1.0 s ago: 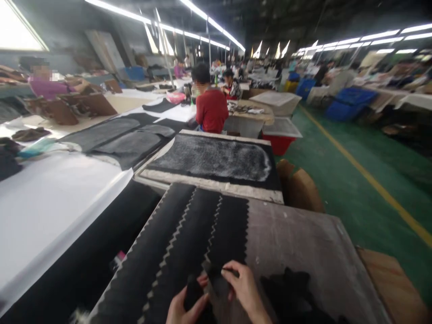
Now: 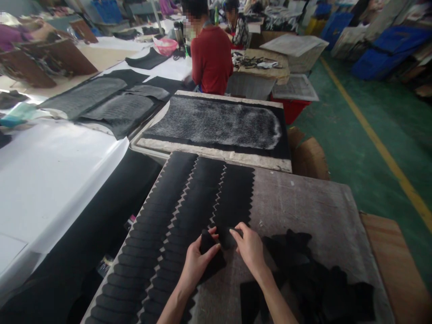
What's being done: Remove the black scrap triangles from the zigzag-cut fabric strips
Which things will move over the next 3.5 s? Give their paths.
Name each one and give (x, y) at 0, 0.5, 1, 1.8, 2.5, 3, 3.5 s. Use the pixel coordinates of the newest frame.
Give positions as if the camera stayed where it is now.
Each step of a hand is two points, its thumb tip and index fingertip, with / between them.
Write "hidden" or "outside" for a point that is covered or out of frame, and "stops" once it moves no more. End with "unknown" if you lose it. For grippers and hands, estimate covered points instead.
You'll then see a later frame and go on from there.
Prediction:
bunch of black fabric pieces: (211, 251) (211, 251) (212, 252) (212, 250) (212, 248) (213, 249) (213, 263)
left hand: (219, 244)/(216, 229) (219, 245)/(216, 229) (219, 246)/(217, 233) (219, 244)/(217, 233) (219, 240)/(218, 232) (219, 239)/(217, 231) (217, 249)/(217, 243)
right hand: (234, 229)/(234, 234) (237, 229)/(238, 236) (237, 229)/(238, 235) (237, 229)/(237, 235) (240, 231)/(241, 234) (245, 231)/(250, 236) (219, 268)/(228, 260)

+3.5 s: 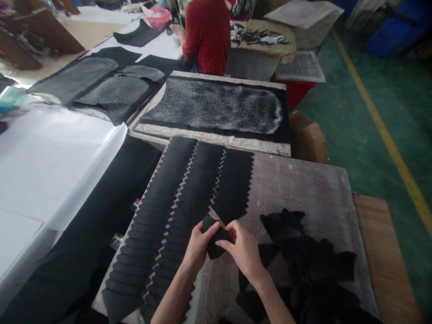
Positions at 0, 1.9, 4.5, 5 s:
right hand: (220, 239)/(228, 233) (414, 27)/(353, 57) (301, 111)/(296, 109) (242, 229)/(241, 231)

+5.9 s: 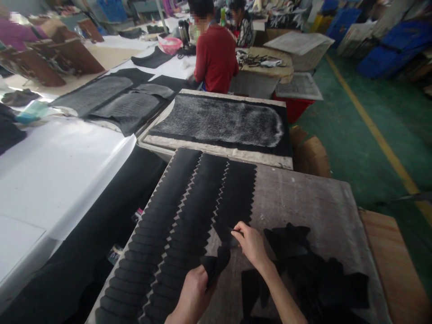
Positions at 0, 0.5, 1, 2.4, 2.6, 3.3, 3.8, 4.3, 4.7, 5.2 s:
bunch of black fabric pieces: (216, 265) (216, 244) (213, 237) (220, 258) (221, 264) (219, 263) (185, 252) (202, 262) (211, 261) (215, 254)
black pointed fabric piece: hidden hidden hidden hidden hidden (237, 279) (228, 250) (226, 244) stops
left hand: (214, 275)/(218, 278) (213, 256)/(220, 238) (213, 250)/(217, 235) (229, 273)/(224, 275) (231, 282)/(228, 279) (225, 273)/(222, 278) (191, 260)/(192, 263) (208, 276)/(209, 273) (213, 273)/(216, 270) (216, 267)/(222, 249)
right hand: (234, 231)/(234, 234) (234, 231)/(234, 233) (246, 233)/(247, 237) (219, 267)/(229, 246) (219, 272)/(227, 265) (233, 277)/(237, 267) (238, 243)/(237, 245) (235, 239)/(235, 241) stops

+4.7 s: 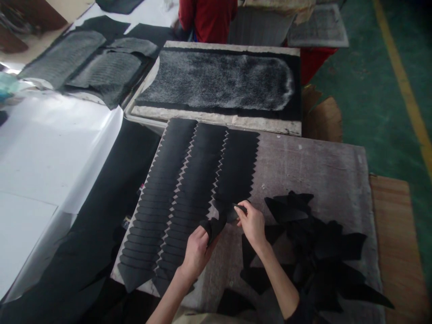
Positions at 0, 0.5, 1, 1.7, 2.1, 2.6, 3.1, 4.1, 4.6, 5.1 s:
bunch of black fabric pieces: (213, 227) (216, 221) (214, 217) (217, 213) (217, 210) (216, 210) (218, 227) (204, 225) (187, 233) (207, 237)
black pointed fabric piece: hidden hidden hidden hidden hidden hidden hidden (227, 238) (224, 219) (225, 218)
left hand: (215, 236)/(218, 233) (218, 232)/(223, 217) (216, 228)/(219, 212) (219, 224)/(222, 211) (220, 221)/(221, 212) (217, 221)/(218, 214) (228, 236)/(228, 236) (213, 235)/(212, 243) (197, 238)/(197, 241) (211, 247)/(214, 241)
right hand: (237, 207)/(236, 208) (236, 208)/(236, 209) (234, 206)/(235, 206) (238, 206)/(239, 209) (244, 207)/(247, 215) (248, 208)/(251, 207) (223, 228)/(229, 231) (232, 230)/(233, 234) (232, 213)/(233, 215) (232, 212)/(232, 214)

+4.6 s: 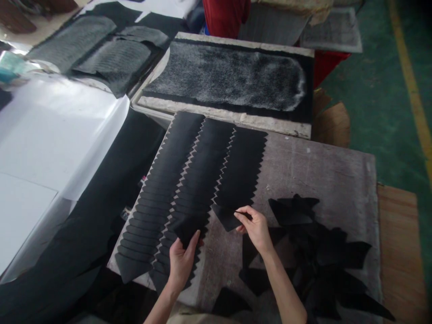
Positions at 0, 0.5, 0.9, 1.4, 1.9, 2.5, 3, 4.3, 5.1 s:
bunch of black fabric pieces: (188, 229) (208, 234) (224, 224) (223, 220) (214, 218) (211, 227) (187, 225) (219, 228) (217, 223)
black pointed fabric piece: (227, 217) (228, 216) (238, 215) (237, 215) (234, 218) hidden hidden hidden hidden
black pointed fabric piece: hidden hidden hidden hidden hidden (229, 235) (224, 233) (235, 222) (233, 223)
left hand: (199, 234)/(198, 237) (213, 245)/(216, 239) (222, 235)/(230, 224) (222, 231)/(230, 221) (219, 226)/(219, 222) (217, 231)/(224, 232) (195, 230)/(198, 232) (215, 239)/(221, 224) (215, 235)/(222, 221)
right hand: (237, 212)/(236, 213) (236, 211)/(235, 213) (236, 211)/(235, 212) (247, 212)/(248, 215) (248, 216)/(249, 213) (236, 230)/(240, 229) (233, 230)/(239, 232) (235, 221)/(240, 225) (247, 219)/(248, 225)

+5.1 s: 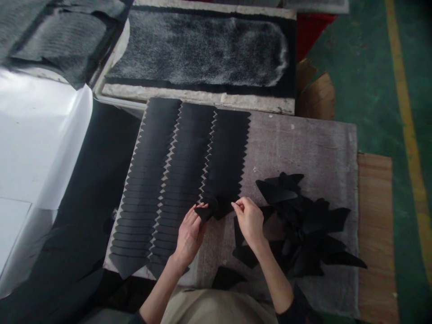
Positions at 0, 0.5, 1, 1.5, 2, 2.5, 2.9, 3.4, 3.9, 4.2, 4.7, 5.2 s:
bunch of black fabric pieces: (207, 211) (204, 211) (196, 223) (193, 225) (188, 225) (188, 220) (188, 210) (180, 216) (204, 219) (202, 219) (202, 217) (205, 215)
black pointed fabric piece: hidden hidden (217, 230) (217, 245) (211, 232) (214, 229) (214, 214) (215, 215) (220, 215) stops
left hand: (206, 222)/(210, 208) (205, 221)/(207, 210) (206, 227)/(205, 227) (203, 232)/(202, 239) (199, 230)/(193, 232) (200, 226)/(196, 224) (199, 212)/(195, 210) (193, 218)/(189, 214) (207, 228)/(209, 214) (208, 226)/(210, 213) (207, 225)/(210, 213) (206, 224)/(207, 217)
right hand: (235, 203)/(237, 208) (236, 203)/(240, 202) (219, 222)/(224, 223) (212, 242)/(211, 238) (215, 226)/(221, 224) (219, 223)/(225, 223) (224, 213)/(224, 213) (223, 213)/(224, 213) (223, 212)/(225, 212) (230, 213)/(233, 217) (232, 211)/(240, 211) (239, 225)/(240, 218)

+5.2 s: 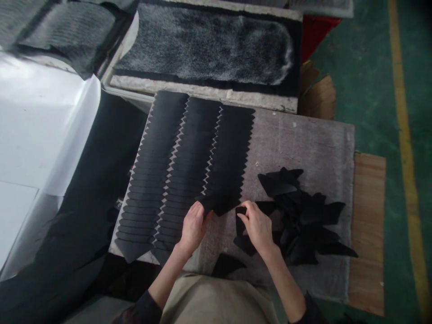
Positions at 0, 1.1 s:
bunch of black fabric pieces: (209, 204) (212, 216)
black triangular fabric piece: (264, 208) (264, 224)
left hand: (209, 213)/(211, 206) (214, 224)/(215, 227)
right hand: (241, 215)/(242, 208) (267, 222)/(268, 215)

